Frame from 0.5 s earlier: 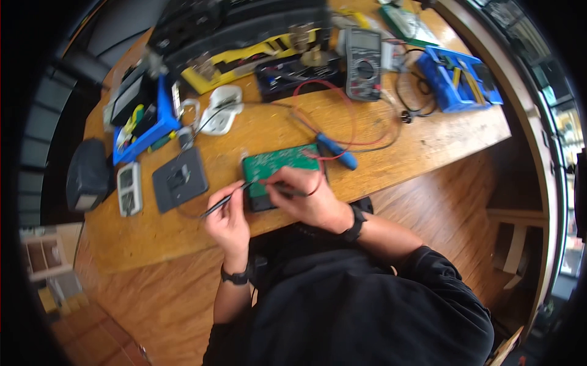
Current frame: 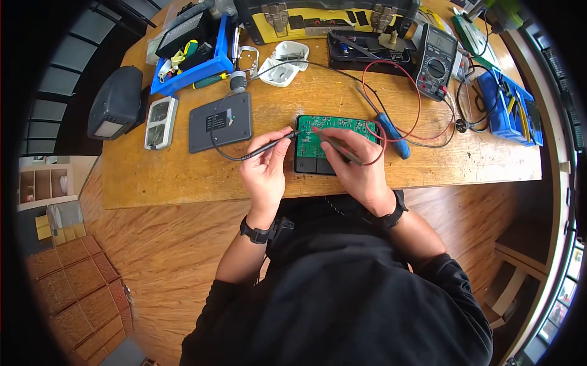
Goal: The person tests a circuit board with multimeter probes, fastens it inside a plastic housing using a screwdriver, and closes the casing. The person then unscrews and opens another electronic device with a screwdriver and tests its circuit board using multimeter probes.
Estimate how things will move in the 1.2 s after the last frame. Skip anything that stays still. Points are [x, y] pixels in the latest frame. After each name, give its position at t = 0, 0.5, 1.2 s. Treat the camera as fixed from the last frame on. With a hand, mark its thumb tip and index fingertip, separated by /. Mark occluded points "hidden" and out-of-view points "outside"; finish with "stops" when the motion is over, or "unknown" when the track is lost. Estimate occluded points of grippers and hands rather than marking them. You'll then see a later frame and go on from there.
left hand: [286, 141]/[281, 132] [287, 128]/[286, 122] [290, 130]/[288, 125]

